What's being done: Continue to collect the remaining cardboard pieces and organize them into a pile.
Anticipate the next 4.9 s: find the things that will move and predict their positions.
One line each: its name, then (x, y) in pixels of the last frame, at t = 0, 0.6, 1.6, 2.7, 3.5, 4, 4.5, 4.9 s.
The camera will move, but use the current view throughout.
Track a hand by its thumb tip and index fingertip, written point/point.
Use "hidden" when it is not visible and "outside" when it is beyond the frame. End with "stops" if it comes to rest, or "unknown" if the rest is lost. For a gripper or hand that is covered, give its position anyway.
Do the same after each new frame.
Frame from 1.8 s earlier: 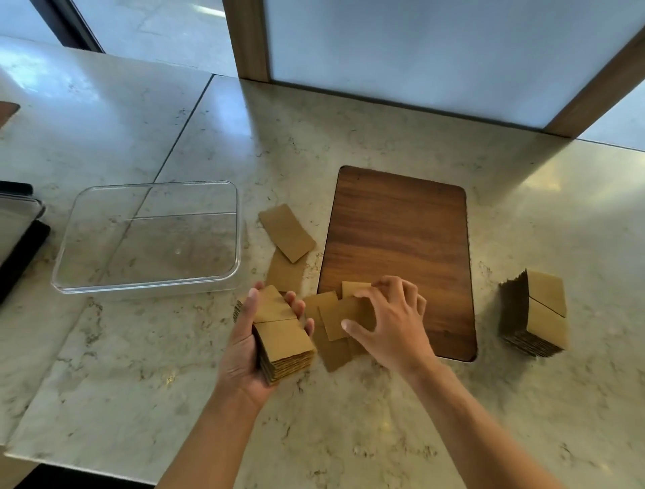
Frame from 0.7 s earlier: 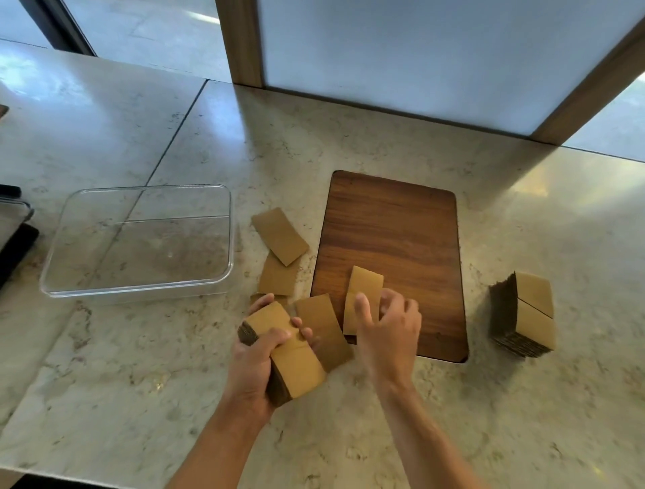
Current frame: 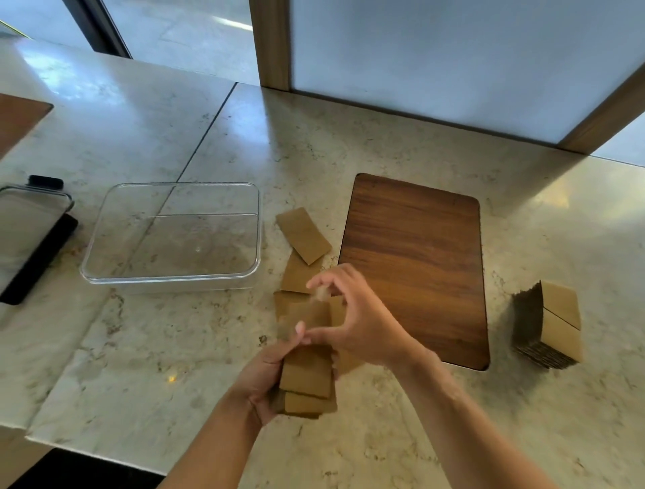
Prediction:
stack of cardboard pieces: (305, 388) (283, 345) (219, 356) (270, 332) (257, 347) (244, 341) (304, 319) (397, 266)
brown cardboard piece: (345, 353) (356, 289) hidden hidden hidden hidden hidden hidden
brown cardboard piece: (286, 305) (286, 305) (262, 336) hidden hidden hidden hidden hidden
brown cardboard piece: (299, 273) (299, 273) (299, 273) (306, 299) (260, 331) hidden hidden hidden
brown cardboard piece: (303, 236) (303, 236) (303, 236) (303, 236) (303, 236) (314, 277) (312, 314) hidden
left hand: (315, 327)/(336, 326) (280, 305)/(279, 296) (226, 319)/(212, 303) (261, 293)/(287, 299) (267, 325)/(289, 319) (251, 320)/(252, 309) (313, 300)/(305, 281) (384, 273)/(378, 225)
right hand: (299, 331)/(306, 290) (368, 281)/(386, 267) (283, 320)/(299, 304) (316, 313)/(308, 284) (260, 328)/(277, 277) (312, 279)/(323, 282) (303, 305)/(318, 285) (397, 292)/(418, 248)

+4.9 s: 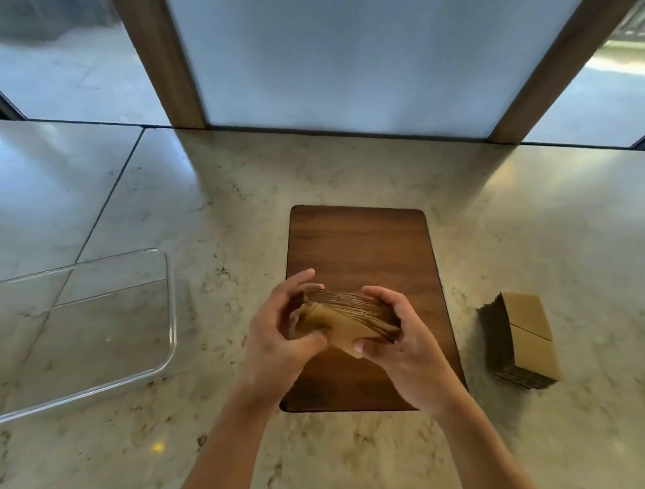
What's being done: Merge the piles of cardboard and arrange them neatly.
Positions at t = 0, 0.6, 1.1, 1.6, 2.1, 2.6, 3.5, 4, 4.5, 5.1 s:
stack of cardboard pieces: (343, 318) (354, 320) (442, 336) (592, 334) (568, 328) (548, 328) (545, 333) (543, 338) (540, 328) (541, 327)
left hand: (327, 332)/(312, 274) (325, 297)/(330, 286) (460, 243)/(445, 284) (489, 257)/(479, 303) (502, 264)/(488, 300) (515, 265)/(535, 303) (640, 260)/(557, 268) (609, 274)/(559, 275) (604, 231)/(525, 246) (514, 270)/(548, 301)
right hand: (348, 348)/(363, 288) (385, 297)/(376, 289) (426, 338)/(424, 307) (595, 338)/(573, 326) (573, 330)/(549, 321) (576, 338)/(555, 326) (605, 357)/(529, 360) (607, 346)/(540, 340) (611, 373)/(556, 393) (574, 278)/(527, 306)

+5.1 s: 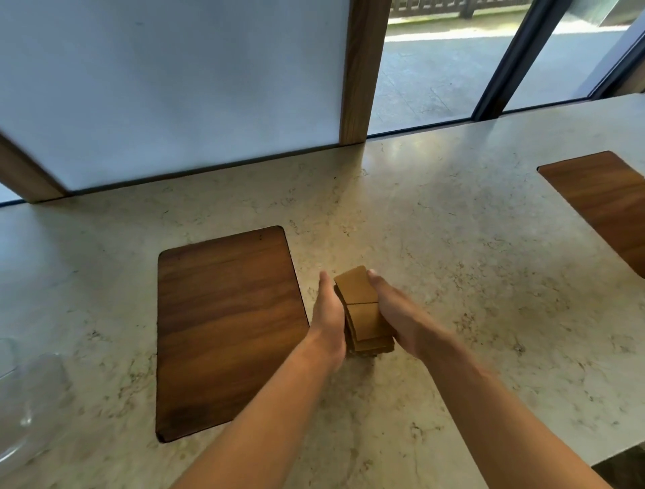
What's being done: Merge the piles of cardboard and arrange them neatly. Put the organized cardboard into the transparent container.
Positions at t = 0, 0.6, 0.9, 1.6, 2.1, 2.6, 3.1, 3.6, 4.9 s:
stack of cardboard pieces: (363, 308) (363, 313) (366, 315) (363, 309) (355, 318) (313, 337) (192, 344) (212, 338) (198, 332)
left hand: (325, 270)/(364, 285) (361, 226)/(357, 242) (377, 238)/(371, 271) (306, 275)/(321, 302) (314, 266)/(338, 283) (269, 302)/(300, 297) (151, 347)/(142, 315) (190, 330)/(203, 310) (163, 328)/(181, 294)
right hand: (366, 265)/(361, 290) (402, 329)/(385, 373) (403, 308)/(357, 341) (370, 266)/(375, 298) (339, 312)/(350, 316) (298, 353)/(313, 302) (202, 383)/(182, 303) (227, 378)/(223, 290) (228, 316)/(232, 282)

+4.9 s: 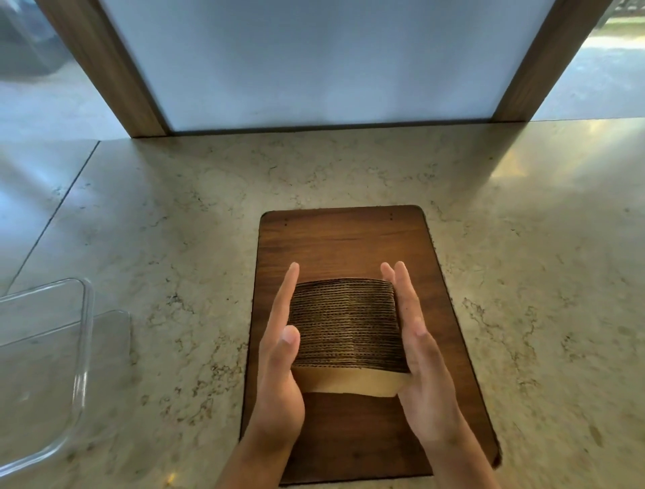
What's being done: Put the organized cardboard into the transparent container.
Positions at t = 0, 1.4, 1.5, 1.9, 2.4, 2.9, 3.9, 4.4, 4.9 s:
stack of cardboard pieces: (348, 333) (356, 331) (355, 334) (348, 336) (327, 342) (324, 345) outside outside outside
left hand: (304, 314)/(303, 268) (345, 386)/(325, 276) (343, 392)/(325, 279) (337, 390)/(341, 304) (342, 389)/(345, 303) (342, 385)/(326, 298) outside outside outside
right hand: (403, 317)/(387, 264) (376, 386)/(376, 268) (371, 393)/(370, 277) (367, 387)/(358, 276) (345, 387)/(316, 276) (341, 385)/(314, 280) outside outside outside

